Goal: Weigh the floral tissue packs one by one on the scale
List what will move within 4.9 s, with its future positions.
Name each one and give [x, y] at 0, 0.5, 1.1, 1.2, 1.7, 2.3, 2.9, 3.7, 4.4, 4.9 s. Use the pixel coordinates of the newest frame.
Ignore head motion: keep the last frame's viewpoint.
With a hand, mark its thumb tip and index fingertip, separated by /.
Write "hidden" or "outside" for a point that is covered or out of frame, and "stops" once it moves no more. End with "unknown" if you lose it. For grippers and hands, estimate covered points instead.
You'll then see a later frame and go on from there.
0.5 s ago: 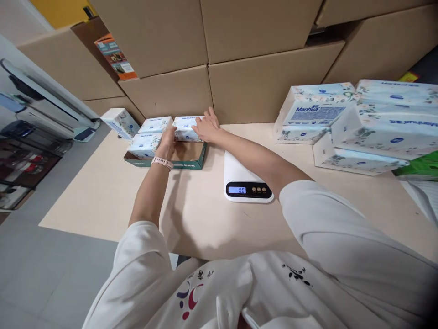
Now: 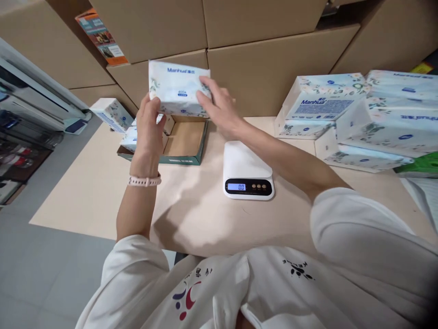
floral tissue pack: [180, 89] [250, 147] [248, 149] [248, 149] [248, 149] [248, 149] [248, 149] [248, 149] [290, 142] [306, 145]
left hand: [164, 95]/[167, 93] [238, 166]/[237, 141] [211, 166]/[210, 157] [211, 166]/[210, 158] [209, 164]/[211, 158] [210, 165]/[212, 160] [211, 166]/[213, 161] [208, 161]/[215, 163] unknown
right hand: [196, 91]/[197, 84] [279, 151]/[260, 141] [300, 163]/[291, 160] [300, 163]/[291, 160] [303, 164]/[289, 162] [303, 163]/[285, 166] [301, 165]/[285, 165] [296, 170]/[284, 166] [309, 176]/[314, 145] [304, 187]/[311, 165]

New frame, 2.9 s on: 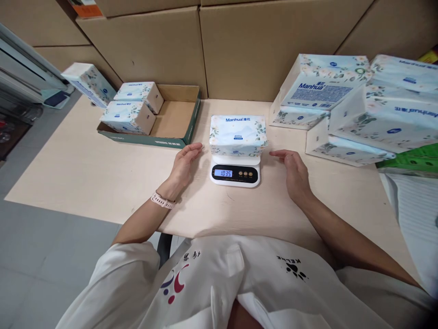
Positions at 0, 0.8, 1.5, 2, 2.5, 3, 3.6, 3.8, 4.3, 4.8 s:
floral tissue pack: [237, 133] [237, 133] [281, 129] [299, 133] [303, 135] stops
floral tissue pack: [127, 117] [127, 117] [127, 117] [127, 117] [127, 117] [133, 118] [160, 115] [170, 82] [239, 133] [244, 133]
right hand: [288, 153]/[274, 154] [282, 158]/[272, 155] [294, 164]/[303, 134] [288, 176]/[298, 154] [286, 176]/[282, 164] [249, 157]/[232, 151] [162, 116]/[172, 102] [189, 87]/[189, 67] [260, 133]/[258, 115] [274, 157]/[274, 139]

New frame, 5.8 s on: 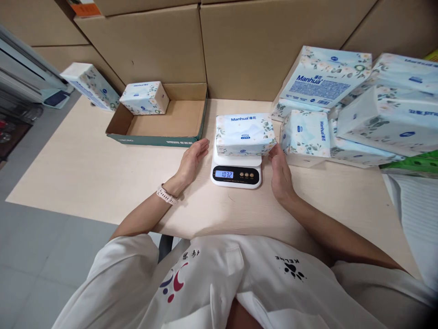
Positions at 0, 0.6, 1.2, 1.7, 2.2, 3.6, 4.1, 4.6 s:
floral tissue pack: [245, 133] [245, 133] [245, 133] [253, 128] [345, 114] [336, 121] stops
floral tissue pack: [144, 98] [144, 98] [144, 98] [144, 98] [144, 98] [167, 100] [228, 110] [242, 135]
left hand: [200, 141]/[208, 139] [204, 144]/[209, 140] [207, 146]/[211, 137] [225, 139]/[230, 122] [323, 103]/[329, 88] [145, 84]/[159, 97] [206, 118]/[223, 115] [206, 139]/[211, 131]

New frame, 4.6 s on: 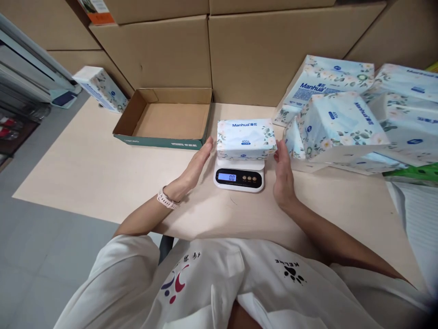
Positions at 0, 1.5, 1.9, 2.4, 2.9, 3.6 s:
left hand: [211, 142]/[215, 134] [201, 148]/[209, 146] [201, 149]/[209, 147] [200, 148]/[209, 147] [201, 148]/[209, 147] [209, 148]/[214, 139]
right hand: [280, 160]/[279, 138] [283, 156]/[268, 147] [283, 156]/[269, 147] [285, 158]/[277, 143] [283, 158]/[273, 143] [282, 157]/[276, 139]

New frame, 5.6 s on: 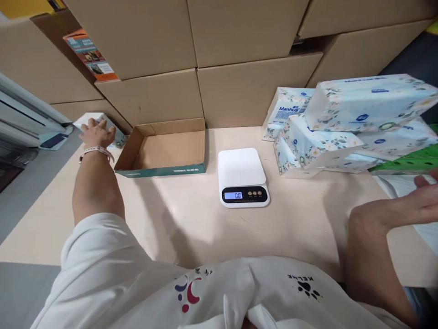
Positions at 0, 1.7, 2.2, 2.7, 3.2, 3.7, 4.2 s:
floral tissue pack: [100, 130] [92, 181] [98, 205] [157, 206] [236, 154] [246, 156] [246, 156]
left hand: [124, 126]/[106, 122] [112, 189]/[72, 183] [72, 203]/[63, 200] [137, 217]/[141, 212] [206, 176]/[214, 155] [208, 164]/[212, 159] [202, 171]/[209, 168]

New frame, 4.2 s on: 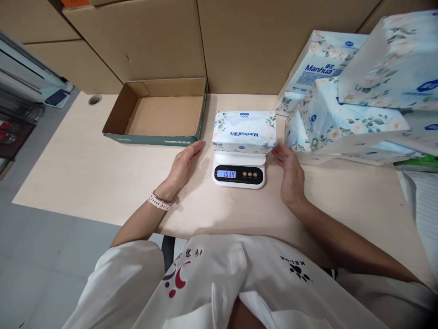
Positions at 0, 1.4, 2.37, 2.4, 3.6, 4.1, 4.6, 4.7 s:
left hand: [194, 144]/[203, 142] [196, 146]/[203, 144] [198, 148]/[203, 144] [198, 148]/[203, 144] [198, 148]/[203, 145] [198, 150]/[203, 146] [201, 151]/[206, 144] [203, 152]/[209, 142]
right hand: [291, 154]/[276, 144] [287, 155]/[271, 147] [287, 156]/[272, 149] [287, 156]/[272, 150] [287, 156]/[271, 149] [287, 156]/[270, 150] [285, 162]/[277, 144] [281, 164]/[279, 141]

